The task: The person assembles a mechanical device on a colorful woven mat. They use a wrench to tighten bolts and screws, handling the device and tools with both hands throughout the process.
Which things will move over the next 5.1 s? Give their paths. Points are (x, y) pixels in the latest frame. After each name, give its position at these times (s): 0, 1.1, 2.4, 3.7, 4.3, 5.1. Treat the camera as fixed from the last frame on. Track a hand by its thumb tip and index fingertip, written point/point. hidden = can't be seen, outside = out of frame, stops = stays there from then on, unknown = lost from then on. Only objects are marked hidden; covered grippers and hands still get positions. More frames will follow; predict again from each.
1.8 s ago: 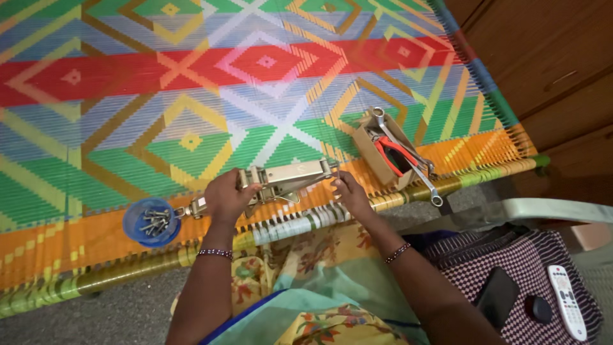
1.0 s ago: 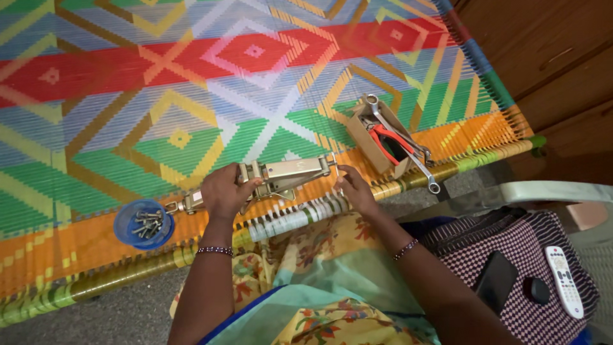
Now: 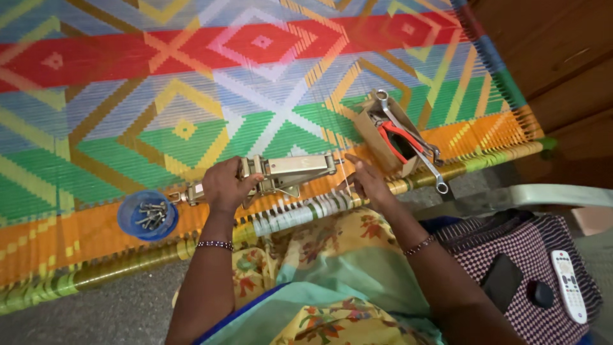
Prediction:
small silver wrench: (345, 174) (341, 174) (330, 175) (335, 163) (339, 183) hidden
left hand: (266, 175)/(239, 159) (266, 176)/(240, 171) (257, 177)/(233, 176) (268, 184)/(245, 176) (263, 178)/(237, 175) (258, 179)/(239, 172)
right hand: (359, 163)/(347, 158) (344, 145)/(343, 129) (336, 189)/(334, 184) (329, 150)/(329, 148) (346, 184)/(344, 194) (353, 207)/(349, 194)

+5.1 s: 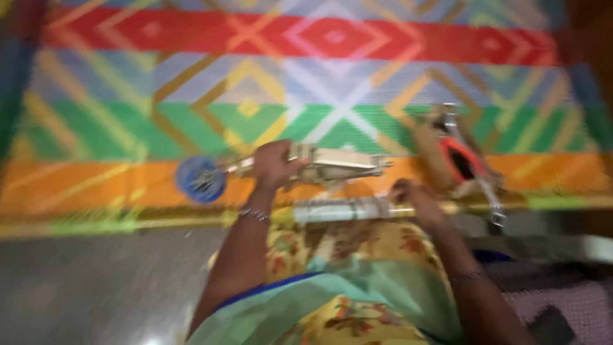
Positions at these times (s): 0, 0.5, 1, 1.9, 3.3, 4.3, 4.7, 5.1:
metal scissor jack: (304, 161) (308, 164) (314, 162) (313, 163) (308, 164) (326, 159) stops
small silver wrench: hidden hidden (394, 177) (383, 180) (378, 176) (396, 164) (397, 167) (402, 170)
left hand: (311, 164)/(294, 155) (323, 167)/(300, 159) (323, 164)/(301, 156) (323, 166)/(299, 155) (320, 162)/(295, 150) (345, 163)/(316, 156) (340, 171)/(317, 150) (342, 169)/(316, 152)
right hand: (397, 212)/(394, 199) (396, 150)/(382, 148) (411, 164)/(402, 152) (386, 181)/(380, 178) (381, 178)/(372, 187) (399, 163)/(391, 175) (397, 175)/(391, 181) (399, 180)/(401, 172)

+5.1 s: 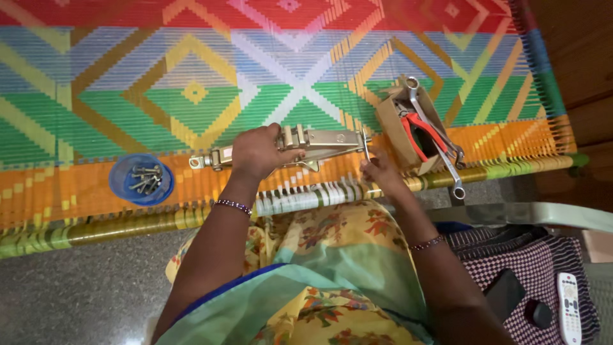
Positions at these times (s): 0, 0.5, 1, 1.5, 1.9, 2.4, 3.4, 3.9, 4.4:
small silver wrench: (367, 150) (368, 149) (368, 147) (365, 152) (363, 148) (364, 146) (377, 127) (365, 130) (370, 127)
left hand: (304, 156)/(276, 139) (307, 164)/(279, 149) (305, 159)/(277, 145) (300, 156)/(272, 140) (294, 155)/(268, 143) (293, 159)/(265, 139) (291, 163)/(266, 140) (300, 164)/(276, 146) (302, 161)/(277, 145)
right hand: (364, 161)/(366, 153) (363, 151)/(358, 151) (371, 154)/(360, 159) (368, 153)/(360, 162) (361, 160)/(354, 160) (367, 150)/(358, 160) (370, 123)/(365, 119) (360, 128)/(357, 121) (363, 135)/(366, 119)

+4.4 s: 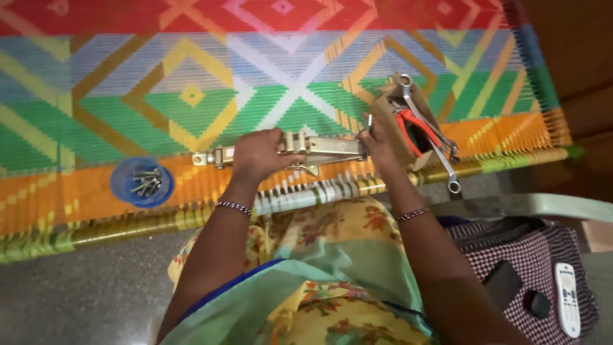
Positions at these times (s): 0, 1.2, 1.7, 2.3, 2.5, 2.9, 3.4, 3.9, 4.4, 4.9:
small silver wrench: (370, 127) (369, 123) (365, 124) (365, 130) (362, 126) (369, 125) (367, 127) (356, 129) (362, 127) (369, 132)
left hand: (301, 161)/(277, 145) (198, 137)/(207, 145) (204, 134)/(211, 151) (199, 143)/(210, 146) (195, 142)/(210, 145) (194, 148)/(208, 151) (201, 141)/(209, 141) (180, 142)/(195, 139) (296, 134)/(288, 117) (299, 141)/(289, 124)
right hand: (363, 135)/(365, 118) (369, 124)/(366, 134) (365, 126)/(361, 135) (366, 129)/(361, 134) (366, 128)/(358, 132) (364, 129)/(359, 130) (366, 125)/(357, 133) (363, 127)/(356, 132) (357, 131)/(353, 132) (356, 146)/(356, 137)

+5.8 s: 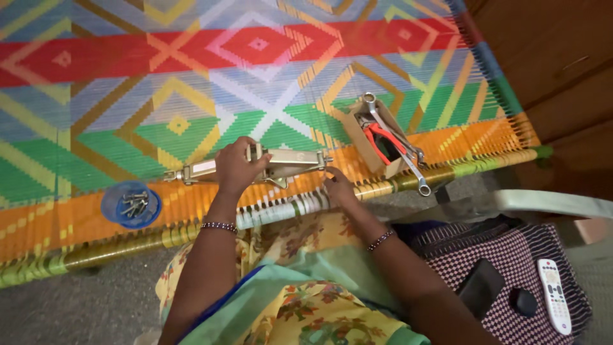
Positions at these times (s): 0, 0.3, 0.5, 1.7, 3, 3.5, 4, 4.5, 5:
small silver wrench: (326, 166) (319, 167) (317, 167) (324, 148) stops
left hand: (269, 157)/(254, 145) (256, 157)/(243, 147) (255, 156)/(242, 146) (254, 160)/(242, 146) (265, 159)/(252, 135) (262, 155)/(250, 135) (260, 158)/(248, 143) (273, 154)/(255, 139) (274, 156)/(249, 140)
right hand: (323, 177)/(325, 169) (324, 173)/(318, 169) (319, 172)/(314, 174) (330, 168)/(326, 158) (215, 233)/(214, 219) (299, 260)/(281, 238) (349, 219)/(371, 207) (335, 247)/(334, 244) (291, 239)/(289, 223)

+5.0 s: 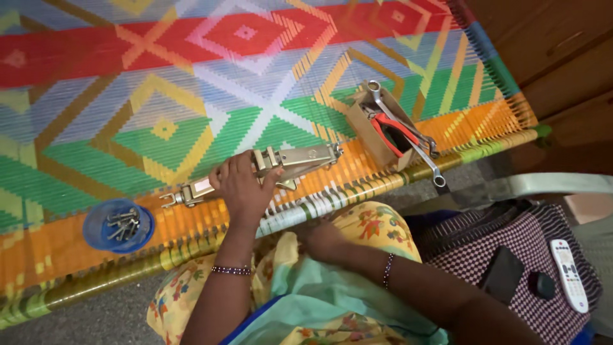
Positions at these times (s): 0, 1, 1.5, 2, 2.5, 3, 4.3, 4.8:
metal scissor jack: (263, 170) (270, 166) (272, 166) (260, 171) (256, 172) (249, 171) (243, 169) (242, 172)
small silver wrench: (338, 149) (338, 149) (338, 149) (336, 151) (334, 138) (332, 145) (325, 143) (330, 150)
left hand: (280, 168)/(250, 152) (289, 166)/(256, 149) (289, 166)/(258, 149) (279, 169)/(248, 155) (272, 167)/(243, 155) (267, 166)/(235, 157) (261, 162)/(229, 154) (258, 167)/(229, 157)
right hand: (301, 250)/(297, 233) (309, 240)/(296, 225) (350, 218)/(351, 211) (343, 145)/(331, 160) (343, 127)/(326, 125) (337, 142)/(329, 151) (334, 138)/(324, 142) (345, 122)/(321, 128)

